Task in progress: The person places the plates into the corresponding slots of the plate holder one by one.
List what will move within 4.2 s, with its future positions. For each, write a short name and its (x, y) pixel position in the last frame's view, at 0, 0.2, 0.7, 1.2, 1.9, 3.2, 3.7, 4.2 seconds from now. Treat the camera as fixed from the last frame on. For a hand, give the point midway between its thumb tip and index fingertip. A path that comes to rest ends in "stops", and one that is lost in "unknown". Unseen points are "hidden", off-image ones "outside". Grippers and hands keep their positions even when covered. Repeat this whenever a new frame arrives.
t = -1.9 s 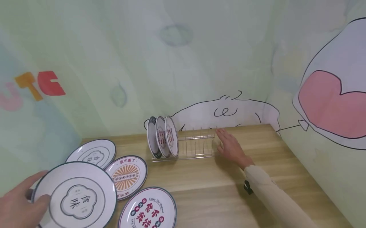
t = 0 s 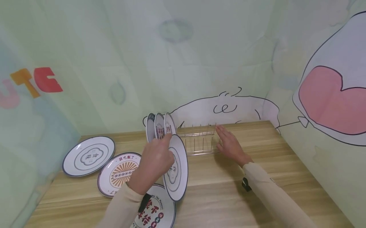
white blue-rimmed plate with flower-shaped emblem: (176, 168) (175, 166) (177, 161) (179, 155) (180, 148) (181, 140) stops
left hand: (162, 142) (163, 141) (168, 138) (169, 134) (170, 129) (170, 118) (170, 117) (170, 115)

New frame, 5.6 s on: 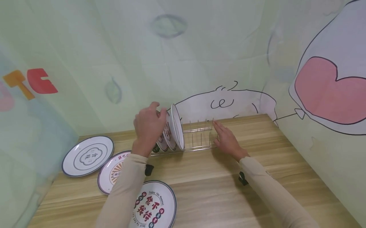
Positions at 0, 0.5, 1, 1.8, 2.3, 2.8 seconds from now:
left hand: (155, 106) (115, 106) (94, 123) (80, 148) (79, 155) unknown

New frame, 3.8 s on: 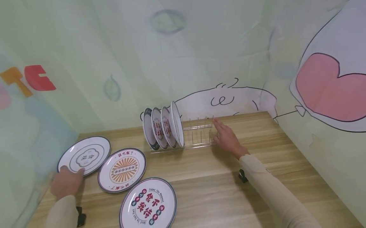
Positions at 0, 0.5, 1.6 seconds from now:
white blue-rimmed plate with flower-shaped emblem: (84, 156) (79, 163) hidden
left hand: (69, 170) (61, 176) unknown

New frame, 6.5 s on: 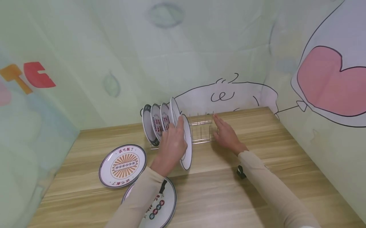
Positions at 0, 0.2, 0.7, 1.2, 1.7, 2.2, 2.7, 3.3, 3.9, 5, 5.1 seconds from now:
white blue-rimmed plate with flower-shaped emblem: (186, 143) (187, 141) (187, 134) (188, 129) (188, 126) (188, 124) (188, 121) (188, 120) stops
left hand: (173, 127) (173, 126) (175, 121) (176, 116) (177, 113) (177, 110) (177, 108) (176, 108) (176, 109) (177, 114) (174, 117)

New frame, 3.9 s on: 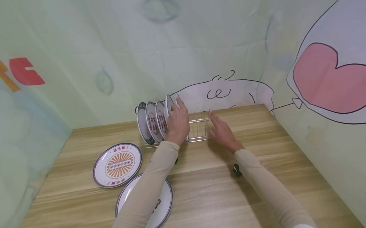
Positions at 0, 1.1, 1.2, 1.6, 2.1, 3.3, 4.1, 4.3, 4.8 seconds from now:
white plate with red characters and colored dots: (157, 205) (157, 205) (157, 205) (157, 205) (157, 205) (145, 203) (143, 203) (144, 202) (146, 198)
left hand: (172, 107) (172, 112) (170, 115) (151, 136) (133, 161) (130, 190) (128, 187) (126, 185) (127, 179)

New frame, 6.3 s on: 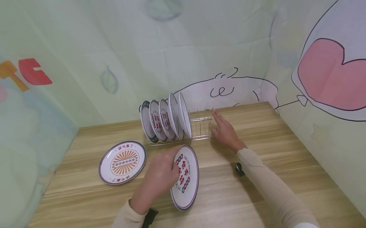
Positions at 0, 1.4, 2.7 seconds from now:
white plate with red characters and colored dots: (184, 177) (197, 144) (197, 125)
left hand: (172, 154) (189, 127) (188, 106)

